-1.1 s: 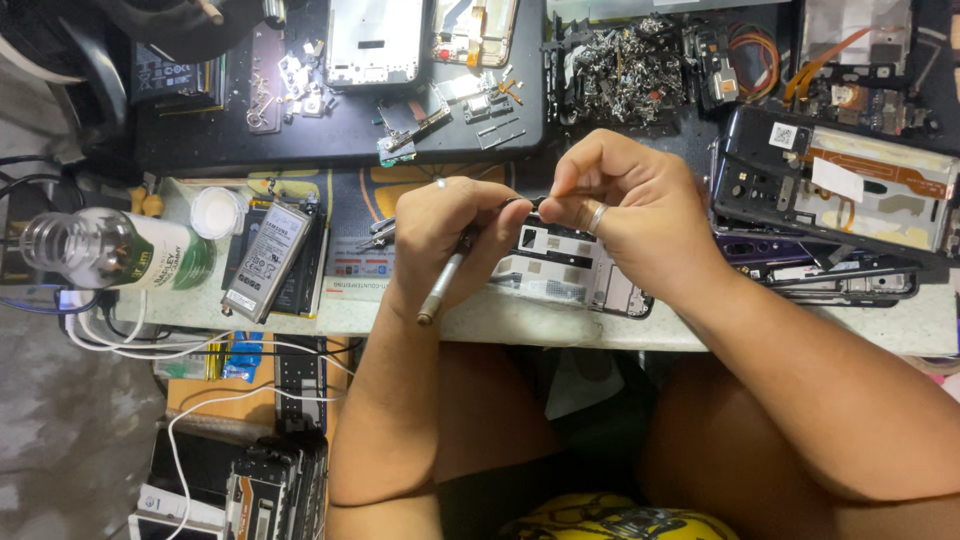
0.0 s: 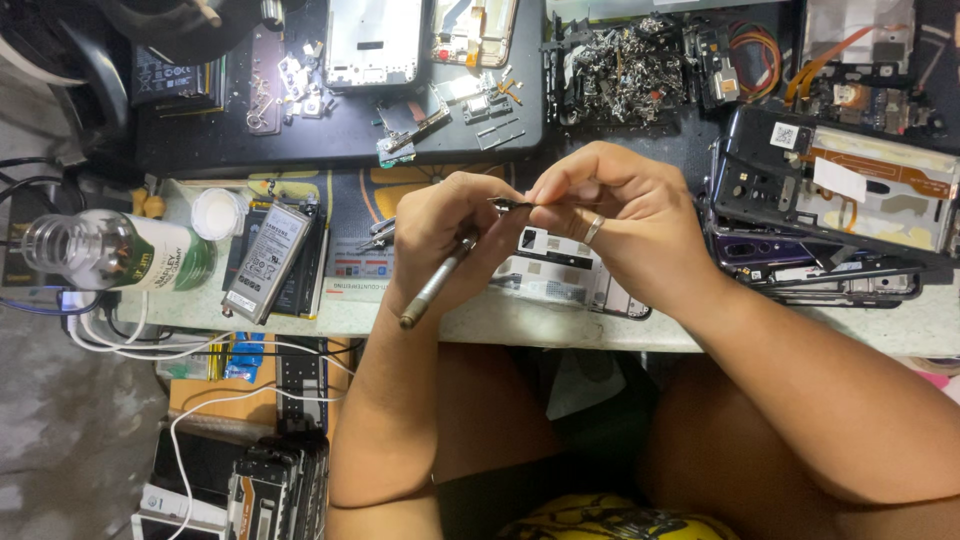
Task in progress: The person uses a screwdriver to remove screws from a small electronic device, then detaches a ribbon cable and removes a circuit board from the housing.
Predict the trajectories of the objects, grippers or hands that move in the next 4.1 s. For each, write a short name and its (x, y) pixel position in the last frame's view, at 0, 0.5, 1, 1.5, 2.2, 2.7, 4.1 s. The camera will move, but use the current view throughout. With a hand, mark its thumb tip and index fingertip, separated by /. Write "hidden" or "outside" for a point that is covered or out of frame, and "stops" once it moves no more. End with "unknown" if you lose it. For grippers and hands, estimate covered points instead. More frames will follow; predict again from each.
silver metal precision screwdriver: (439, 279) (446, 276) (442, 274) (430, 275) (422, 283) (415, 275) (407, 255)
orange ribbon cable: (552, 204) (555, 204) (556, 203) (559, 197) (605, 157) (609, 155) (594, 137)
right hand: (538, 218)/(544, 205) (541, 218)/(547, 206) (540, 218)/(550, 209) (541, 214)/(544, 204) (538, 210)/(542, 203) (547, 209)/(538, 192) (567, 173)/(563, 172)

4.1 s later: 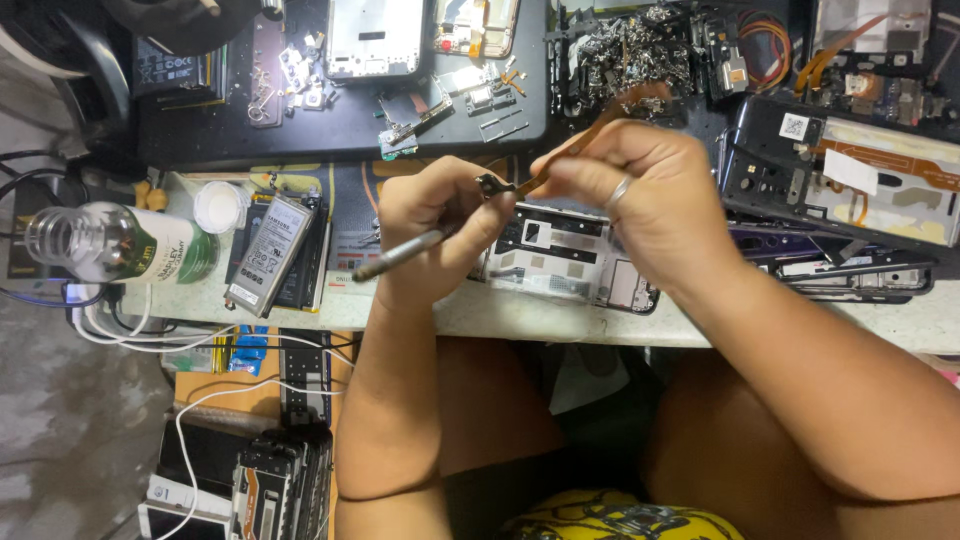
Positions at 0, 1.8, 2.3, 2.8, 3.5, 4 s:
silver metal precision screwdriver: (405, 251) (464, 305) (382, 294) (291, 269) (425, 270) (428, 253)
left hand: (507, 195)/(496, 195) (461, 182)/(457, 223) (389, 176)/(410, 201) (318, 168)/(351, 158) (414, 267)/(395, 247) (428, 261)/(408, 244)

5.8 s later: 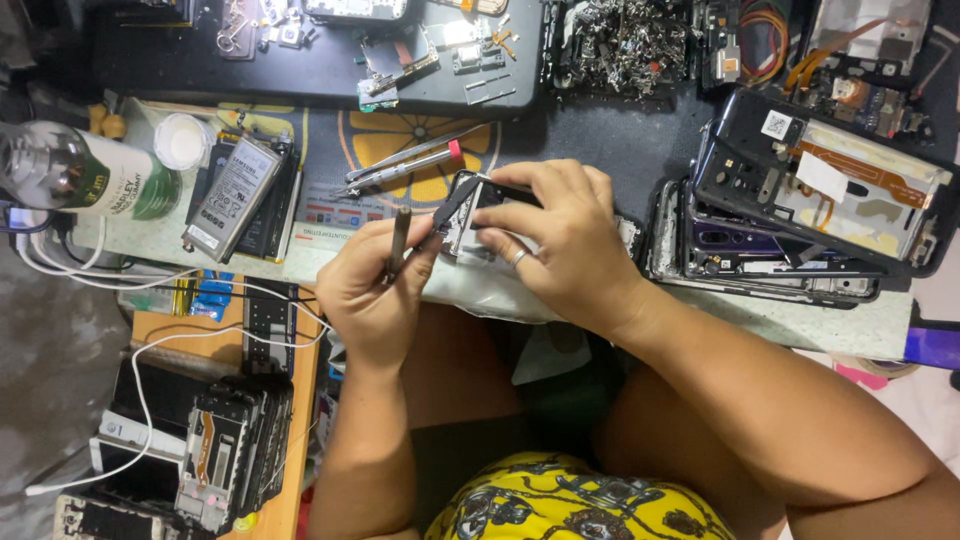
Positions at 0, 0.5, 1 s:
silver metal precision screwdriver: (398, 245) (471, 313) hidden
flat black phone cover piece: (453, 204) (498, 223) (493, 205)
left hand: (439, 241)/(423, 220) (462, 265)/(477, 241) (462, 250)/(434, 220)
right hand: (485, 241)/(484, 216) (532, 207)/(515, 190) (545, 189)/(535, 179)

